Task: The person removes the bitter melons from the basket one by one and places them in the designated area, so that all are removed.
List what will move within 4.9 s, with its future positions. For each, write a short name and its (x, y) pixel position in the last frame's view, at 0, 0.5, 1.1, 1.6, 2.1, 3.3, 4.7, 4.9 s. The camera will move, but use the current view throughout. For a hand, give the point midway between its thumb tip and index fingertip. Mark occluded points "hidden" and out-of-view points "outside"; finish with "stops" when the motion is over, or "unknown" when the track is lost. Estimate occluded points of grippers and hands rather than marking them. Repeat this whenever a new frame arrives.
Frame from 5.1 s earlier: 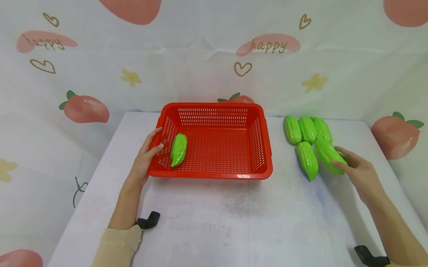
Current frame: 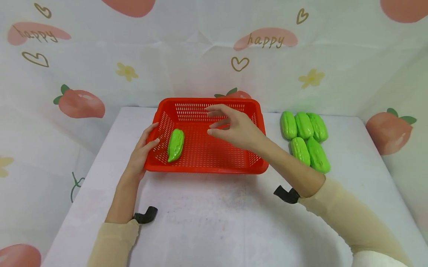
right hand: (205, 121) (193, 112) (183, 101) (171, 106) (175, 109) (173, 137) (171, 141) (172, 141)

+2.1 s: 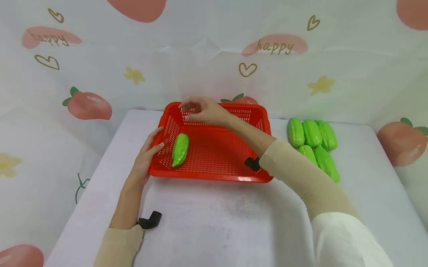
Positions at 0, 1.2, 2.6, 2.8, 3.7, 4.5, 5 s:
green bitter melon: (180, 150) (179, 150) (180, 153) (180, 152) (179, 140) (195, 137) (205, 135)
right hand: (180, 114) (178, 142) (176, 146) (177, 146) (174, 131) (187, 126) (198, 122)

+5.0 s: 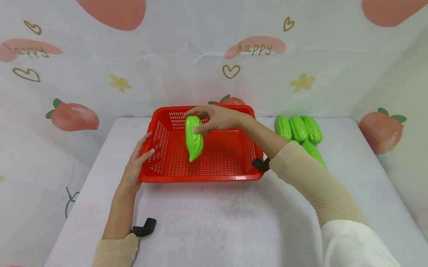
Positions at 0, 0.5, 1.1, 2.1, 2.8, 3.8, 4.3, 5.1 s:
green bitter melon: (194, 137) (205, 136) (223, 131) (262, 130) (290, 139) (332, 154) (336, 157) (328, 160)
right hand: (187, 125) (199, 123) (217, 117) (261, 113) (293, 124) (335, 139) (338, 143) (330, 147)

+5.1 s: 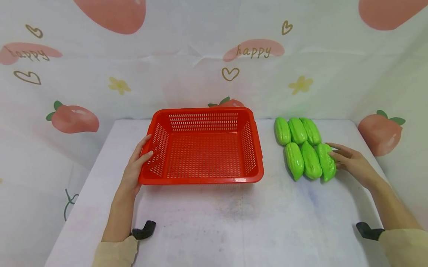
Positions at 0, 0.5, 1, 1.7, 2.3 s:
left hand: (147, 143) (146, 143) (146, 143) (141, 142) (140, 150)
right hand: (329, 149) (331, 151) (336, 149) (334, 138) (310, 141)

